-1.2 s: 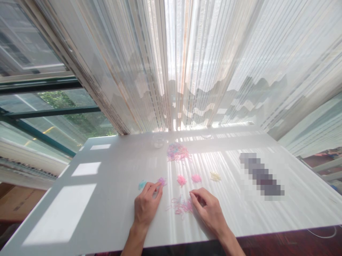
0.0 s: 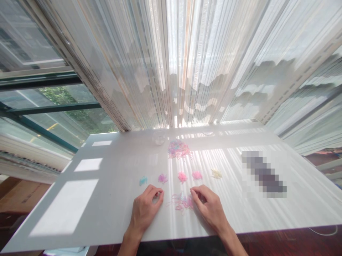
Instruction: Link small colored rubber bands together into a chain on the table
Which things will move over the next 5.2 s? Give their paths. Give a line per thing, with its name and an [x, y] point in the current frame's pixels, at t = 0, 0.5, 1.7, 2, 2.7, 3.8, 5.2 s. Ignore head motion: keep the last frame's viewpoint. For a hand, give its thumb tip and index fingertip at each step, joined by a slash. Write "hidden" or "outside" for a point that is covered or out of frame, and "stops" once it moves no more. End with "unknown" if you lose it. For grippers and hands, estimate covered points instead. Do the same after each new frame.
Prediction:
left hand: [160, 192]/[162, 194] [158, 188]/[160, 189] [179, 197]/[182, 193] [177, 196]/[181, 196] [179, 200]/[183, 198] [180, 202]/[182, 197] [178, 201]/[182, 201]
right hand: [193, 191]/[190, 194] [193, 191]/[190, 194] [187, 200]/[185, 197] [188, 197]/[186, 197] [187, 200]/[185, 199] [189, 200]/[186, 199] [189, 202]/[183, 200]

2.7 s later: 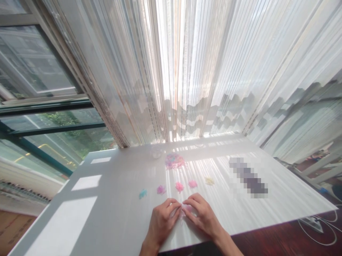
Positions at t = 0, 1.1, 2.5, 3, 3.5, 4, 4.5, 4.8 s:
left hand: [178, 208]/[182, 207] [179, 210]/[180, 205] [177, 209]/[181, 209] [177, 209]/[180, 209] [177, 210]/[179, 213] [176, 210]/[177, 211] [175, 200]/[177, 202] [174, 185]/[175, 186]
right hand: [185, 208]/[183, 207] [187, 206]/[184, 207] [187, 209]/[181, 206] [186, 209]/[182, 207] [185, 210]/[182, 209] [186, 208]/[183, 208] [189, 204]/[185, 202] [191, 199]/[187, 199]

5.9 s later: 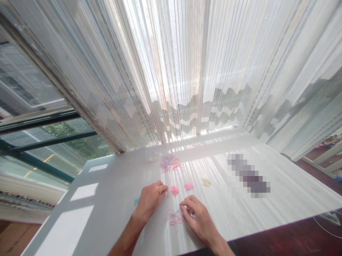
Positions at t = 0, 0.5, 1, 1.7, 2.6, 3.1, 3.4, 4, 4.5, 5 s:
left hand: [164, 189]/[165, 195] [162, 191]/[164, 193] [166, 195]/[170, 196] [166, 198]/[170, 199] [158, 221]/[160, 225] [169, 219]/[171, 221] [169, 221]/[171, 222] [167, 220]/[168, 221] [166, 220]/[168, 222] [170, 225]/[172, 222]
right hand: [183, 206]/[179, 210] [183, 207]/[180, 211] [182, 207]/[180, 211] [182, 208]/[179, 211] [182, 207]/[179, 211] [179, 219]/[177, 216] [179, 217]/[177, 218] [188, 198]/[187, 199] [191, 185]/[192, 186] [190, 208]/[187, 209]

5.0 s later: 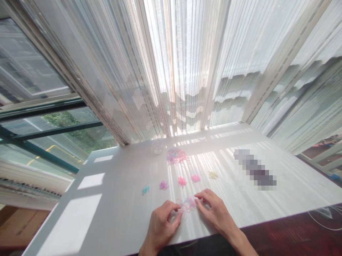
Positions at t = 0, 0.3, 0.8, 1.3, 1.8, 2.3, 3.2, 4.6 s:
left hand: [179, 213]/[181, 211] [185, 221]/[183, 220] [181, 219]/[184, 221] [180, 218]/[183, 219] [181, 215]/[184, 214] [182, 216]/[184, 214] [181, 212]/[182, 211] [173, 207]/[175, 205]
right hand: [198, 199]/[195, 199] [198, 215]/[195, 217] [196, 217]/[191, 213] [192, 216]/[190, 220] [190, 214]/[187, 205] [189, 214]/[186, 216] [191, 211]/[189, 214] [201, 182]/[199, 183]

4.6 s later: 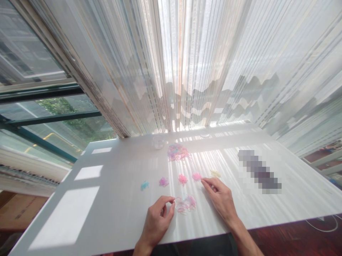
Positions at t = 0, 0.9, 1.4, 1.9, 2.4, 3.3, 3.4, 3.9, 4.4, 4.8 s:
left hand: [173, 205]/[175, 202] [173, 205]/[175, 202] [173, 205]/[176, 204] [173, 205]/[176, 204] [173, 205]/[176, 204] [173, 205]/[177, 204] [172, 206]/[176, 203] [175, 201]/[178, 200] [177, 200]/[179, 201] [183, 203]/[185, 202]
right hand: [203, 181]/[201, 182] [202, 179]/[201, 182] [202, 179]/[201, 182] [203, 179]/[202, 182] [203, 176]/[202, 178] [202, 181]/[200, 181] [202, 185]/[199, 185] [197, 199]/[193, 200] [196, 199]/[193, 200] [189, 202]/[186, 203]

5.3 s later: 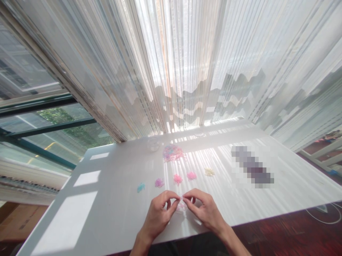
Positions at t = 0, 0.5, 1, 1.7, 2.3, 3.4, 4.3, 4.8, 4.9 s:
left hand: [177, 201]/[180, 200] [170, 188]/[174, 188] [171, 184]/[174, 185] [170, 193]/[172, 192] [174, 202]/[176, 204] [176, 201]/[178, 205] [175, 202]/[177, 203] [177, 203]/[176, 198] [178, 202]/[179, 199]
right hand: [184, 198]/[182, 200] [192, 192]/[189, 196] [192, 192]/[189, 196] [191, 192]/[189, 196] [191, 193]/[188, 196] [186, 202]/[183, 201] [182, 203]/[179, 202] [184, 200]/[181, 200] [184, 200]/[181, 201]

